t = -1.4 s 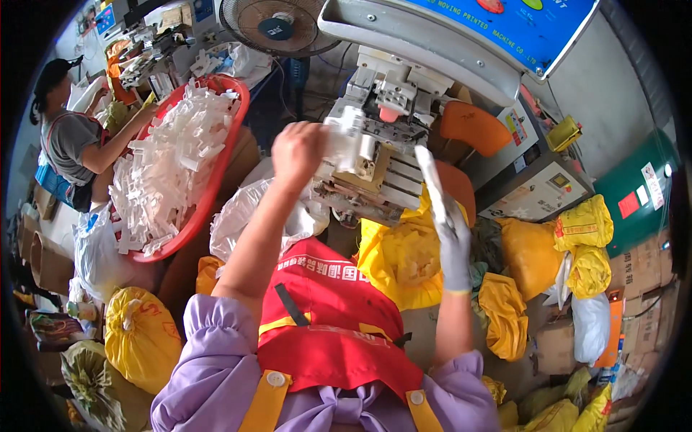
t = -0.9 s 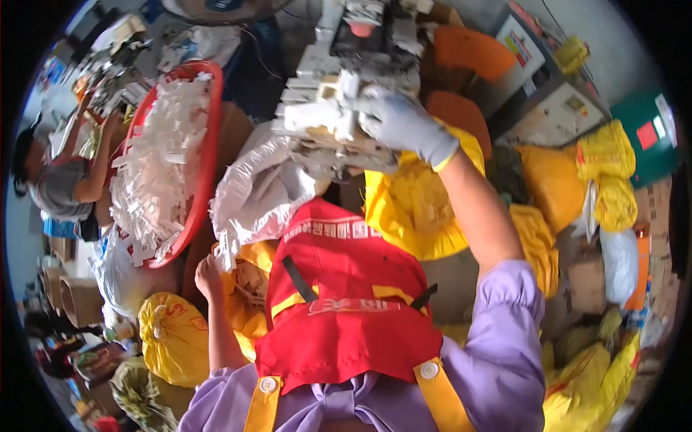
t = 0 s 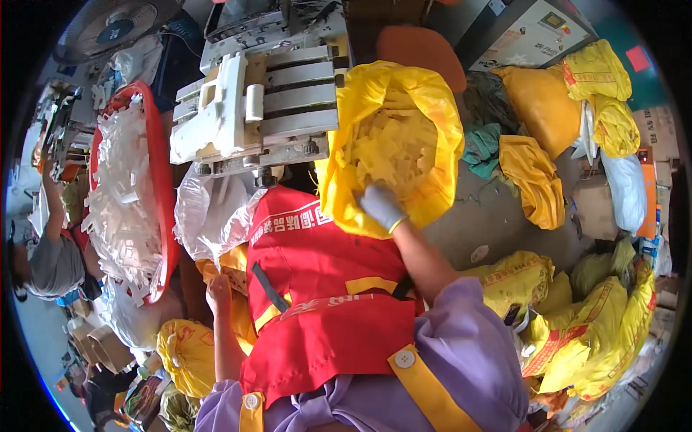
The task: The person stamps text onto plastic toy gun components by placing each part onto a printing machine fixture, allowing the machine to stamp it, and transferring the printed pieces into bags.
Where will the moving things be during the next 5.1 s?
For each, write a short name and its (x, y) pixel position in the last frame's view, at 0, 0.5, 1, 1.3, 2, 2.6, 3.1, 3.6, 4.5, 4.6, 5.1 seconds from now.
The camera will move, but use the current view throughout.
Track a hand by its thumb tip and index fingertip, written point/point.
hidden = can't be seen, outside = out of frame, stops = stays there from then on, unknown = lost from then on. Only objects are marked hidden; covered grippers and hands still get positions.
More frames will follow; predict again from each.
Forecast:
white plastic toy gun part: (216, 113) (216, 113) (216, 113) (216, 113) (174, 223) (217, 279) hidden hidden hidden hidden hidden
white plastic toy gun part: hidden hidden hidden (419, 144) (214, 115) (221, 115) (215, 117) (215, 117) (215, 117) (215, 117) (171, 120)
white plastic toy gun part: hidden hidden hidden hidden hidden hidden hidden hidden (409, 180) (401, 199) (383, 101)
left hand: (223, 276)/(224, 282) (224, 276)/(224, 278) (221, 275)/(221, 276) (180, 197)/(173, 182) (158, 246)/(158, 241) (206, 291)/(209, 292) (216, 287)/(217, 289) (228, 293)/(227, 297) (178, 196)/(173, 185) (180, 174)/(170, 162) (152, 134)/(153, 132)
right hand: (355, 189)/(370, 188) (389, 161)/(383, 148) (393, 193)/(385, 173) (415, 169)/(411, 153) (268, 104)/(236, 93) (277, 113)/(248, 94) (397, 160)/(394, 154) (350, 167)/(351, 160) (434, 175)/(433, 179) (420, 208)/(424, 201) (401, 155)/(396, 111)

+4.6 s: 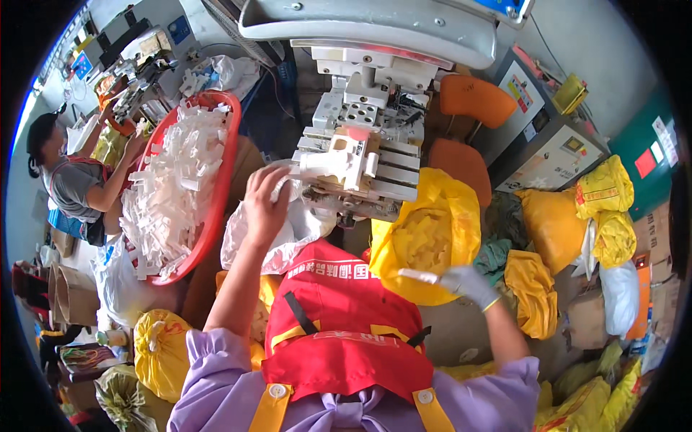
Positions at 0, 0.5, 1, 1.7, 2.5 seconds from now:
white plastic toy gun part: (337, 162) (307, 144) (230, 295) hidden hidden
white plastic toy gun part: (423, 278) (440, 194) (329, 158) (318, 165) (318, 165)
left hand: (286, 186)/(284, 173) (286, 144)/(284, 144) (215, 298)/(214, 296) (248, 320)/(245, 322) (253, 303)/(250, 302)
right hand: (440, 283)/(442, 280) (448, 227)/(452, 200) (379, 178)/(368, 155) (390, 231)/(393, 228) (432, 267)/(428, 261)

